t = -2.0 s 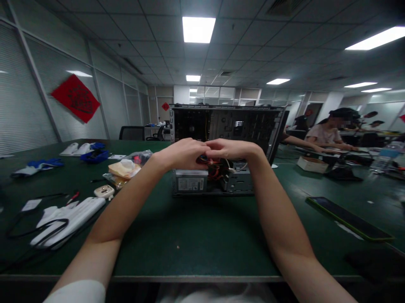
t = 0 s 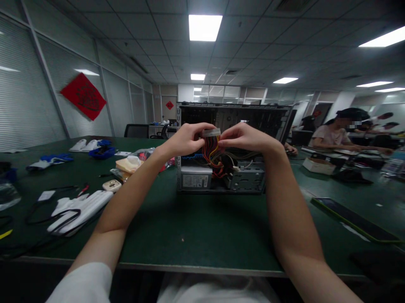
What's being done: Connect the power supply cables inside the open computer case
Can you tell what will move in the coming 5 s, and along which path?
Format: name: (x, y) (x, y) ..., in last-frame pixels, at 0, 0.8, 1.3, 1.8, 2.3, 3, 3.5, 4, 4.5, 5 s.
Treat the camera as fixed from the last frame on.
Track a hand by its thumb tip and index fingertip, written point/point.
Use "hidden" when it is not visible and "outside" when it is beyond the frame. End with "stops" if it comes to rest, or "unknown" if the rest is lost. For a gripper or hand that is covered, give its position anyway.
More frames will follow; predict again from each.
left hand: (202, 142)/(215, 131) (200, 140)/(213, 129) (200, 142)/(213, 131) (200, 141)/(211, 124) (202, 142)/(210, 130) (208, 147)/(221, 133) (207, 150)/(218, 138) (204, 150)/(217, 138) (205, 149)/(216, 138) (203, 150)/(214, 140)

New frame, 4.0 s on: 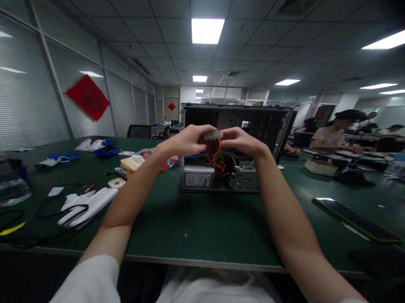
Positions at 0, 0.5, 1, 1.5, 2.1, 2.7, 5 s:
multicolored power cable bundle with white connector: (213, 146) (215, 146) (211, 146) (212, 144) (210, 139) (209, 138) hidden
left hand: (207, 149)/(219, 137) (208, 148)/(219, 138) (206, 149)/(216, 140) (209, 148)/(216, 138) (207, 140)/(212, 131) (196, 129)/(193, 127) (209, 143)/(212, 141)
right hand: (217, 147)/(215, 144) (220, 146)/(214, 144) (216, 149)/(213, 145) (215, 144)/(214, 143) (209, 146)/(208, 147) (207, 143)/(210, 148) unknown

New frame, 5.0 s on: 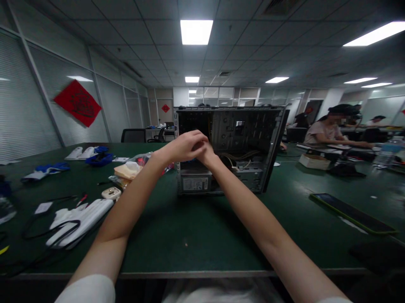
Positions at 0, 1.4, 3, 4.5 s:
multicolored power cable bundle with white connector: hidden (205, 157) (207, 144) (212, 139)
left hand: (204, 147)/(208, 145) (201, 161)/(203, 150) (198, 142)/(208, 132) (214, 139)/(210, 141)

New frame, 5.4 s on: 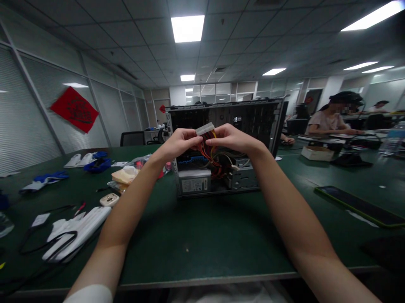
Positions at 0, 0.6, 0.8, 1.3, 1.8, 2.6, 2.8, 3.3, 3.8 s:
multicolored power cable bundle with white connector: (208, 140) (205, 140) (207, 140) (205, 142) (204, 144) (199, 138) (198, 143) hidden hidden
left hand: (207, 141)/(205, 143) (207, 141)/(207, 141) (208, 139)/(206, 141) (203, 143)/(206, 142) (206, 144)/(205, 143) (197, 137)/(191, 141) (181, 146)/(172, 150) (170, 162)/(166, 163) (180, 163)/(175, 163)
right hand: (204, 146)/(202, 146) (203, 146)/(203, 148) (204, 144)/(204, 147) (203, 149)/(202, 150) (203, 147)/(202, 148) (198, 140)/(198, 147) (197, 144)/(203, 150) (189, 147)/(193, 149) (187, 145)/(191, 146)

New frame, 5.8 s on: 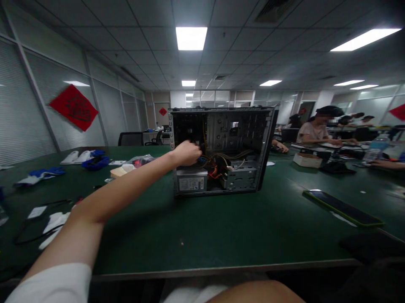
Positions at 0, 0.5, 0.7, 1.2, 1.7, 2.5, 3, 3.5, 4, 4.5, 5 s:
multicolored power cable bundle with white connector: (206, 160) (208, 161) (206, 159) (197, 156) (203, 139) (215, 139) (219, 141) (216, 137) (217, 142) stops
left hand: (196, 159)/(193, 157) (208, 164)/(200, 160) (212, 166)/(201, 160) (210, 137)/(198, 144) (205, 131)/(208, 123) (209, 143)/(222, 129) (217, 145)/(225, 130) (211, 137)/(216, 125) (214, 146)/(225, 135) (211, 146)/(225, 138) (218, 147)/(223, 142)

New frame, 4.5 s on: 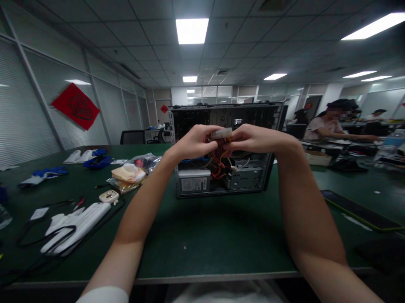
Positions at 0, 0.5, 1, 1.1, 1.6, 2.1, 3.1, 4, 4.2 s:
multicolored power cable bundle with white connector: (221, 144) (221, 143) (221, 143) (222, 142) (219, 140) (221, 141) (217, 144) (215, 141) (213, 139)
left hand: (215, 145)/(229, 136) (222, 146)/(228, 140) (215, 143)/(227, 134) (216, 143)/(227, 135) (219, 141)/(225, 133) (224, 144)/(226, 136) (224, 143)/(228, 137) (218, 140)/(224, 131) (216, 139)/(222, 132)
right hand: (223, 151)/(224, 156) (224, 149)/(225, 155) (225, 149)/(225, 154) (225, 149)/(225, 154) (220, 147)/(223, 151) (223, 148)/(223, 153) (222, 151)/(223, 157) (217, 145)/(222, 149) (215, 145)/(218, 146)

